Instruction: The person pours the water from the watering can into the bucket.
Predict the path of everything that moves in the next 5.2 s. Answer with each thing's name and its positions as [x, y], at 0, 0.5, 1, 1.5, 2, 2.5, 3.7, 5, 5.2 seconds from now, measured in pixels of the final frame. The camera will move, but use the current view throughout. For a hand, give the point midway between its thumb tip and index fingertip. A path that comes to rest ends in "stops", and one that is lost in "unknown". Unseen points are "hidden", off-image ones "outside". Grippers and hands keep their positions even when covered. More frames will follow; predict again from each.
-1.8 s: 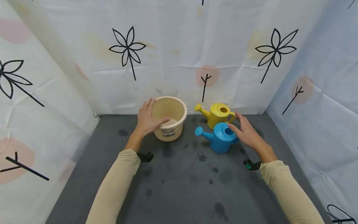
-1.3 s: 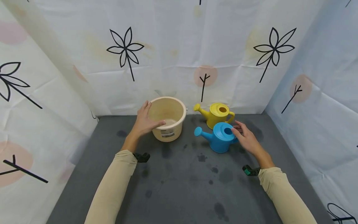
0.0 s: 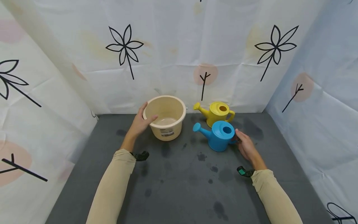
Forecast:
blue watering can: [221, 136] [221, 135] [221, 128] [214, 124] [208, 122] [205, 122] [204, 120] [205, 116] [205, 115]
right hand: [234, 134] [237, 132] [239, 125] [228, 117] [221, 114] [217, 114] [214, 109] [212, 103] [210, 102]

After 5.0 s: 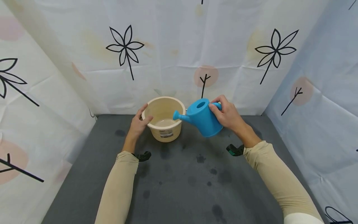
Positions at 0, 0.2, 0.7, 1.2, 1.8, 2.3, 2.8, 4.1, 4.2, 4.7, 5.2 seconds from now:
blue watering can: [205, 118] [205, 117] [203, 116] [203, 114] [202, 114] [202, 113] [200, 112] [199, 110] stops
right hand: [212, 105] [210, 104] [208, 101] [207, 100] [206, 98] [204, 97] [202, 96] [199, 93] stops

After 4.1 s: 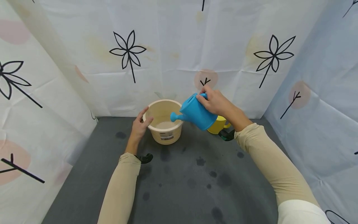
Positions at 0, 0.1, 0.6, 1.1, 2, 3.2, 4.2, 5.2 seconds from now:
right hand: [200, 96] [199, 96] [198, 96] [197, 96] [195, 95] [194, 94] stops

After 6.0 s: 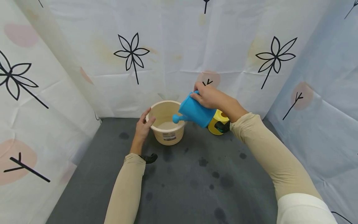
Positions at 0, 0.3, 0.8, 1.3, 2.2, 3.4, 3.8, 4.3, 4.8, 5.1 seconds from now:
blue watering can: [197, 110] [197, 110] [197, 110] [196, 110] [195, 109] [194, 108] [193, 108] [195, 107] [193, 106] [191, 106]
right hand: [193, 94] [192, 94] [192, 93] [190, 94] [188, 94] [185, 93] [184, 92] [186, 91] [184, 90] [182, 90]

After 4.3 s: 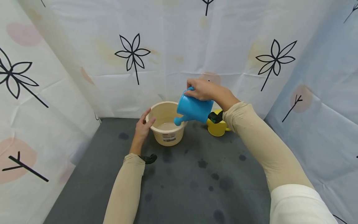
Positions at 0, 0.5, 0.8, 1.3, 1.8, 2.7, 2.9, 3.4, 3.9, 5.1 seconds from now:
blue watering can: [195, 108] [193, 107] [192, 107] [190, 107] [189, 107] [185, 107] [184, 107] [186, 108] [189, 108] [198, 113]
right hand: [186, 92] [184, 91] [182, 91] [178, 92] [177, 92] [172, 95] [171, 95] [174, 93] [179, 94] [201, 100]

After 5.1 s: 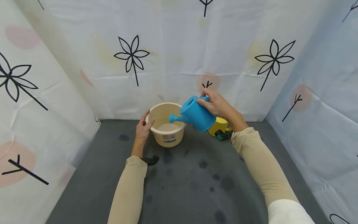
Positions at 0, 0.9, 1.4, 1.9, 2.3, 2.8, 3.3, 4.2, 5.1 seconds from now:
blue watering can: [198, 114] [199, 119] [198, 121] [202, 120] [215, 119] [232, 115] [251, 117] [260, 130] [259, 136]
right hand: [200, 101] [207, 111] [208, 113] [217, 114] [230, 114] [251, 111] [270, 116] [275, 131] [272, 137]

